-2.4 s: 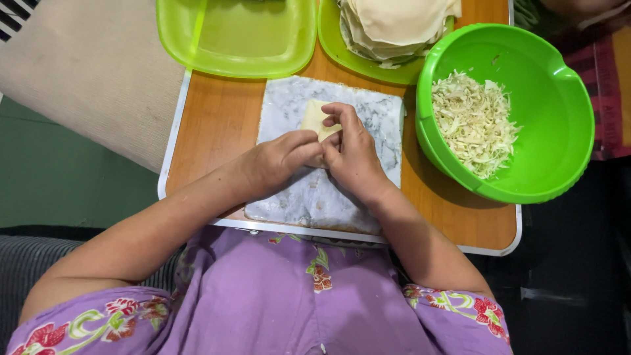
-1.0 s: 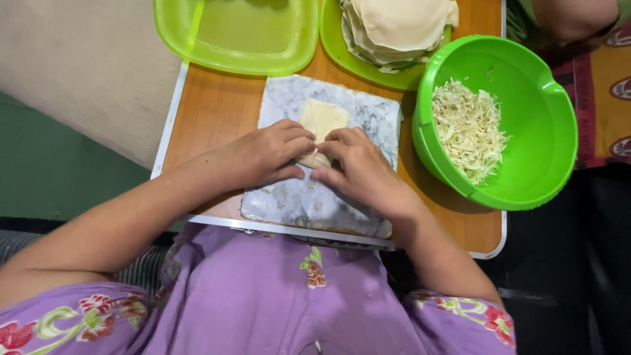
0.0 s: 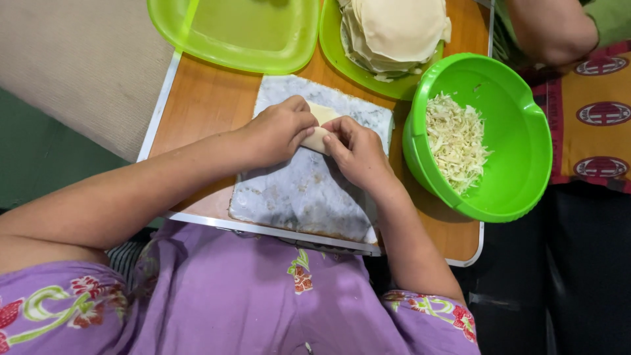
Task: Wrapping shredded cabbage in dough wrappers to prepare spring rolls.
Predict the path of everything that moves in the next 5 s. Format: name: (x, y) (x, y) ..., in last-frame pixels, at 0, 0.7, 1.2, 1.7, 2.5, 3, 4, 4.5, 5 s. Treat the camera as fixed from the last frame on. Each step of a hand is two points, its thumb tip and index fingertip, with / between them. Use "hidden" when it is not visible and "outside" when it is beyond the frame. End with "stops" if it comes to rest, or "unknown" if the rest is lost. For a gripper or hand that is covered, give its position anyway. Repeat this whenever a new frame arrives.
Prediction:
cabbage-filled spring roll wrapper: (318, 129) (316, 128) (315, 127) (321, 135) (320, 127) (316, 137) (312, 143) (312, 146) (317, 129)
left hand: (310, 132)/(314, 129) (308, 129)/(308, 126) (310, 122)/(308, 117) (310, 132)/(312, 127) (300, 159)/(316, 134) (293, 149)/(296, 145) (301, 129)/(300, 129) (303, 157)/(307, 140) (310, 122)/(312, 107)
right hand: (326, 138)/(326, 130) (326, 137)/(322, 132) (325, 127)/(327, 119) (334, 129)/(343, 119) (321, 156)/(324, 143) (322, 158)/(327, 148) (325, 139)/(327, 133) (316, 162)/(316, 138) (330, 131)/(336, 117)

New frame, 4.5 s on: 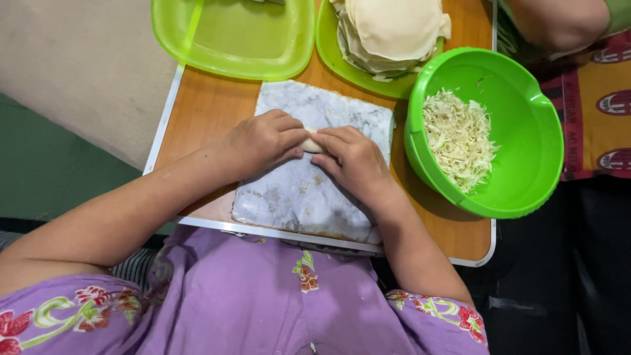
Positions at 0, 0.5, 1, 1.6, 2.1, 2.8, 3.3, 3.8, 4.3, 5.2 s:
cabbage-filled spring roll wrapper: (311, 144) (316, 127) (317, 125) (332, 118) (337, 119) (324, 132) (322, 136) (321, 140) (319, 139) (318, 144)
left hand: (302, 154)/(306, 138) (308, 120)/(310, 106) (300, 141)/(314, 113) (327, 114)/(332, 107) (323, 116)/(328, 82) (302, 142)/(331, 104) (304, 129)/(312, 120) (310, 116)/(314, 119) (308, 108)/(315, 95) (311, 163)/(303, 151)
right hand: (315, 159)/(314, 136) (329, 129)/(334, 115) (313, 150)/(320, 109) (342, 119)/(338, 106) (346, 116)/(348, 98) (338, 148)/(340, 124) (339, 140)/(337, 129) (352, 122)/(349, 119) (349, 109)/(347, 92) (320, 132)/(314, 128)

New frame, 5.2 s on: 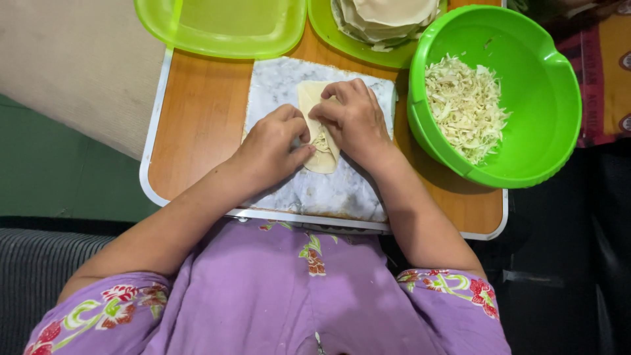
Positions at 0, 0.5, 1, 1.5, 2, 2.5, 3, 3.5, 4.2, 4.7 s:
cabbage-filled spring roll wrapper: (318, 132) (319, 133) (321, 131) (320, 133) (320, 134) (327, 130) (328, 129) (333, 122) (337, 121) (339, 124)
left hand: (313, 153)/(303, 141) (307, 152)/(301, 147) (312, 158)/(304, 150) (307, 152)/(306, 144) (307, 136)/(307, 124) (310, 147)/(313, 139) (307, 151)/(313, 144) (321, 154)/(322, 140) (331, 124)/(333, 120) (332, 126)/(337, 117)
right hand: (321, 119)/(314, 115) (327, 121)/(324, 115) (335, 119)/(325, 110) (324, 118)/(311, 111) (326, 120)/(323, 116) (347, 146)/(349, 135) (339, 168)/(339, 158) (347, 140)/(348, 136) (355, 129)/(358, 119) (351, 132)/(353, 126)

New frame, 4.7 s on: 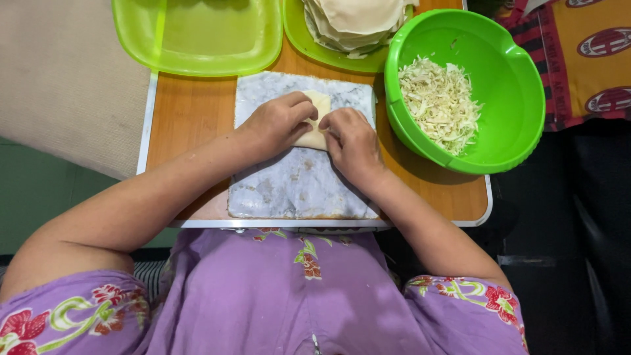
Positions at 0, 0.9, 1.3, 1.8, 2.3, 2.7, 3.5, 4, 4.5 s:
cabbage-filled spring roll wrapper: (314, 125) (306, 122) (304, 120) (307, 119) (305, 119) (305, 117) (297, 104) (299, 100) (299, 99)
left hand: (308, 128)/(311, 119) (287, 143)/(287, 131) (301, 140)/(287, 110) (296, 128)/(291, 109) (293, 128)/(294, 118) (293, 124)/(293, 115) (285, 122)/(282, 114) (287, 119)/(282, 110) (287, 117)/(286, 104)
right hand: (327, 131)/(326, 125) (309, 153)/(309, 134) (308, 152)/(308, 135) (310, 153)/(309, 135) (312, 153)/(306, 131) (315, 138)/(307, 122) (313, 132)/(310, 112) (314, 129)/(312, 115) (313, 125)/(311, 112)

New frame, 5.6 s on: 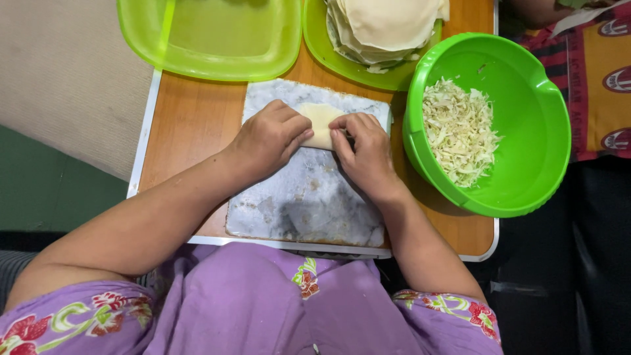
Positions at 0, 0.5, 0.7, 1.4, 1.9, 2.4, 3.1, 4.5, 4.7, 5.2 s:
cabbage-filled spring roll wrapper: (319, 128) (320, 129) (320, 128) (319, 123) (317, 139) (316, 131) (321, 135) (321, 121) (315, 53) outside
left hand: (310, 136)/(305, 131) (309, 130)/(309, 123) (310, 148)/(308, 140) (307, 146)/(310, 128) (304, 151)/(306, 137) (306, 125)/(309, 111) (308, 129)/(312, 115) (307, 127)/(312, 110) (303, 72)/(303, 58) outside
right hand: (333, 132)/(335, 128) (335, 129)/(336, 123) (336, 129)/(336, 121) (326, 151)/(324, 126) (327, 152)/(324, 140) (331, 133)/(331, 123) (331, 137)/(333, 123) (323, 134)/(339, 104) (343, 111)/(358, 88) (351, 112)/(358, 92)

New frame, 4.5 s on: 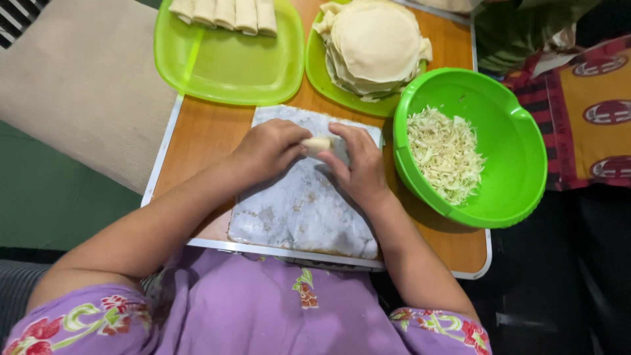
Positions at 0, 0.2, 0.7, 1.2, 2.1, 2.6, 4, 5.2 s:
cabbage-filled spring roll wrapper: (315, 145) (310, 87) outside outside outside outside stops
round dough wrapper: (375, 42) (375, 42) (375, 42) (375, 42) (375, 42) (375, 42) (391, 23) outside
left hand: (305, 152)/(309, 137) (301, 104)/(301, 92) outside outside (305, 19)/outside (379, 4)/outside outside (396, 7)/outside
right hand: (318, 156)/(331, 129) (336, 137)/(348, 116) (343, 137)/(348, 119) (341, 134)/(345, 114) (339, 133)/(342, 115) (350, 123)/(352, 110) stops

